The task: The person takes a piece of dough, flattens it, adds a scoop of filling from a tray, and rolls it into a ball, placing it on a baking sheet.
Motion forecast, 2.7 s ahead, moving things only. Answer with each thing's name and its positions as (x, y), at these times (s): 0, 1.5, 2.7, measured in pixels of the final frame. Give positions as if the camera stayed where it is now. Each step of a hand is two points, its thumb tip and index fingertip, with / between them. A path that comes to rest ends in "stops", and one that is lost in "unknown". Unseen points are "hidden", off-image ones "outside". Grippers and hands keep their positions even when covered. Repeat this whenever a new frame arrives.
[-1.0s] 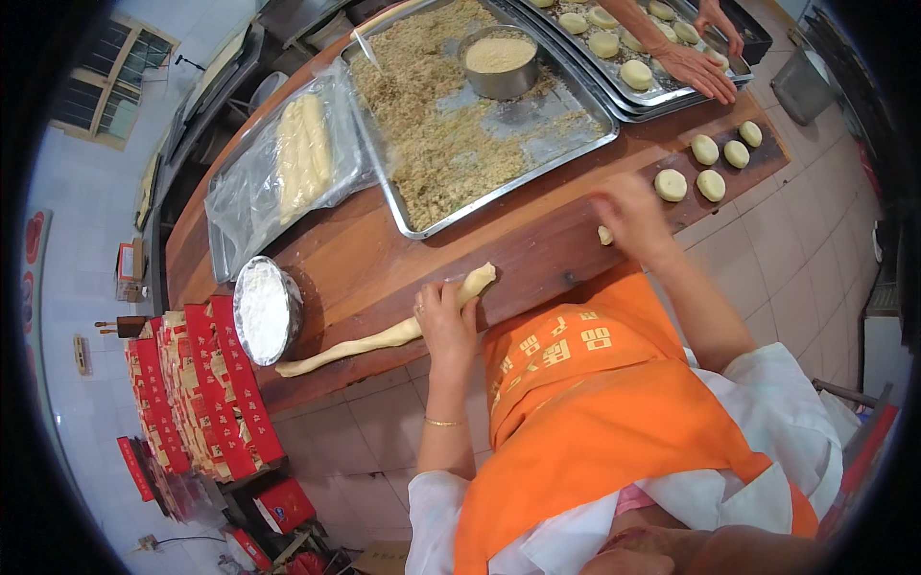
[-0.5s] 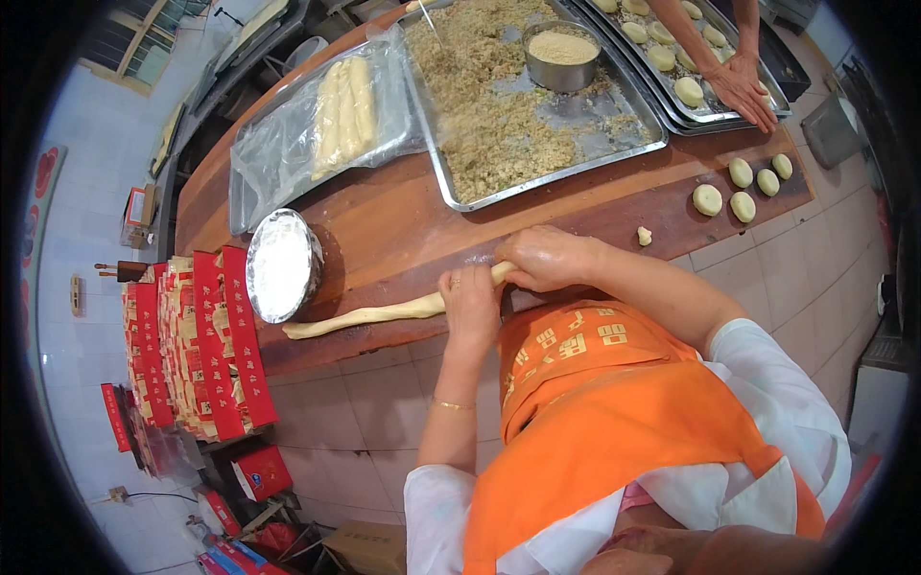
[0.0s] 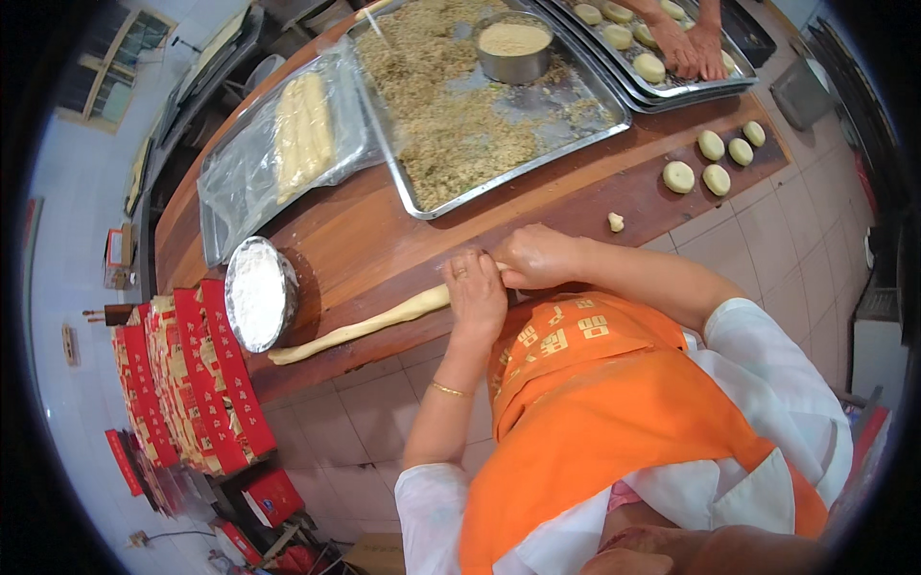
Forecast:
left hand: (491, 271)/(485, 262) (546, 231)/(543, 214) (532, 259)/(533, 227)
right hand: (507, 275)/(515, 270) (588, 211)/(582, 200) (535, 152)/(534, 139)

